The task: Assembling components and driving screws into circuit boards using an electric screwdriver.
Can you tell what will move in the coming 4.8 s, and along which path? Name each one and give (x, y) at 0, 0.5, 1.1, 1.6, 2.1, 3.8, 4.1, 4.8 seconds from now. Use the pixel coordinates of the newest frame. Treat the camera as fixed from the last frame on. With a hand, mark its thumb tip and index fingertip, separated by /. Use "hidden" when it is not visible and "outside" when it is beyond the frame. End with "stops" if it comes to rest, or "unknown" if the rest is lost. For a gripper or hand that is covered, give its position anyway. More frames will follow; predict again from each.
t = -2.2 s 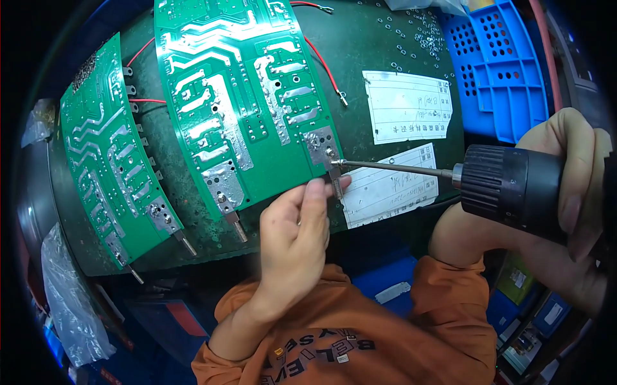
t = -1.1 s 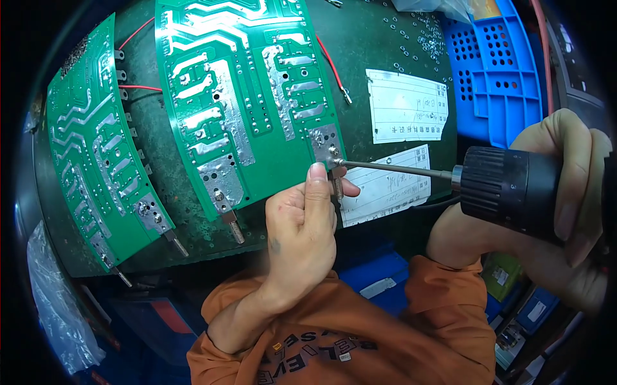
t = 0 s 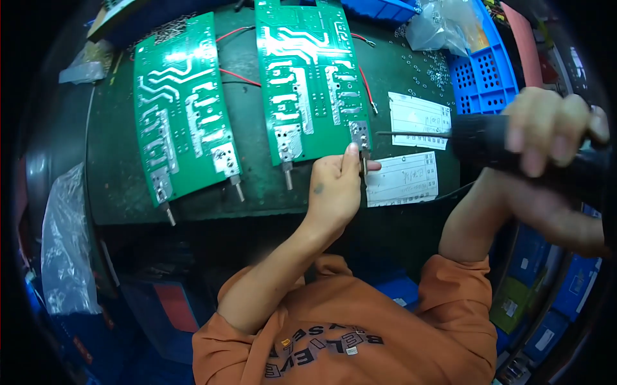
green circuit board: (310, 79) (314, 91) stops
small bunch of silver screws: hidden (294, 255) (282, 254) (276, 240) (279, 253) (319, 214) (313, 194) hidden
left hand: (354, 145)/(373, 167) (292, 241)/(310, 217) (275, 238)/(296, 211) (283, 237)/(297, 208) (274, 227)/(296, 211) (295, 178)/(337, 152) (303, 167)/(332, 139) (282, 191)/(295, 185)

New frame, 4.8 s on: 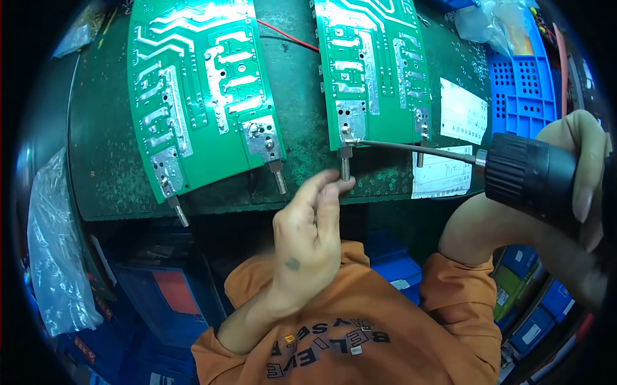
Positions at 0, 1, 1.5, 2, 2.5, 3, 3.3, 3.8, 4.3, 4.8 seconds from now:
black electric screwdriver: hidden hidden hidden hidden hidden hidden (552, 264) (524, 286) (524, 279) (509, 304)
small bunch of silver screws: hidden hidden hidden hidden hidden hidden (297, 262) (278, 249) stops
left hand: (330, 184)/(337, 173) (352, 158)/(379, 179) (357, 158)/(381, 181) (355, 160)/(377, 182) (359, 161)/(381, 182) (338, 191)/(356, 191) (302, 254)/(310, 228) (256, 232)/(286, 234) (283, 239)/(298, 223) (292, 235)/(306, 216)

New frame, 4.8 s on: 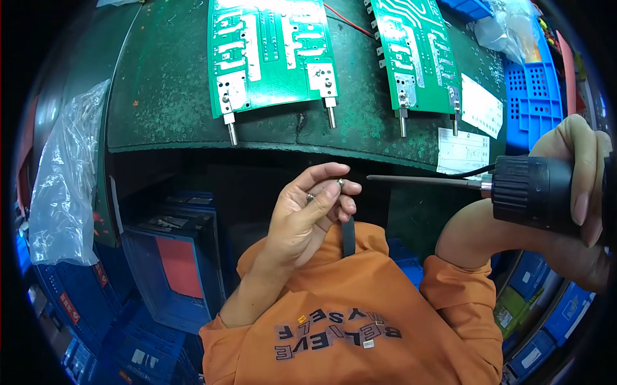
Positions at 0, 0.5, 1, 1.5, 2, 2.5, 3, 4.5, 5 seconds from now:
black electric screwdriver: (542, 193) (533, 206) (535, 166) (500, 76) (488, 64) (473, 44) (479, 57) (510, 102) hidden
green circuit board: (270, 42) (270, 42) (270, 42) (270, 42) (270, 42) (270, 42) (272, 50) (269, 39) (263, 15)
small bunch of silver screws: (310, 197) (320, 202) (330, 175) (340, 147) hidden hidden hidden hidden hidden
small silver screw: (341, 182) (353, 191) (360, 159) (348, 120) (340, 101) (336, 98) (332, 94) (336, 96) (336, 71)
left hand: (330, 180)/(344, 167) (337, 188)/(355, 183) (336, 150)/(362, 151) (327, 109)/(364, 98) (302, 153)/(320, 138) (308, 117)/(332, 131) (323, 105)/(353, 128) (324, 104)/(353, 131) (334, 88)/(361, 107)

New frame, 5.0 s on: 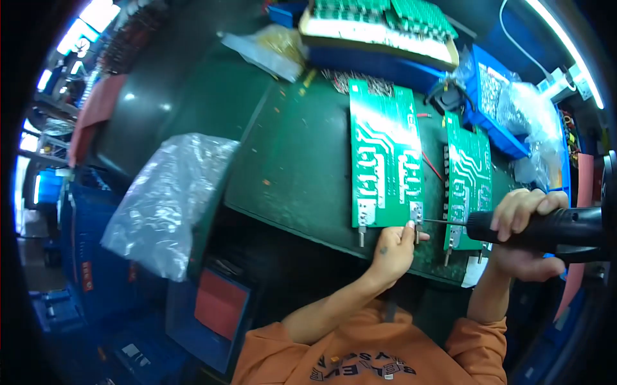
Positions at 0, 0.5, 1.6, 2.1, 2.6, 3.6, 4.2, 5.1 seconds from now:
black electric screwdriver: (535, 229) (562, 277) (556, 290) (536, 296) (522, 305) (490, 226) (482, 236) (482, 257)
green circuit board: (386, 156) (391, 160) (391, 160) (391, 160) (391, 160) (391, 160) (390, 170) (394, 170)
small bunch of silver screws: hidden hidden (369, 290) (397, 278) (400, 280) (365, 213) (371, 223) (383, 228)
left hand: (415, 221)/(427, 236) (353, 294)/(363, 287) (369, 296)/(376, 276) (390, 279)/(395, 273) (395, 282)/(403, 277) (369, 244)/(382, 220) (363, 230)/(366, 206) (371, 229)/(378, 207)
right hand: (557, 296)/(550, 206) (569, 313)/(559, 245) (571, 333)/(562, 264) unknown

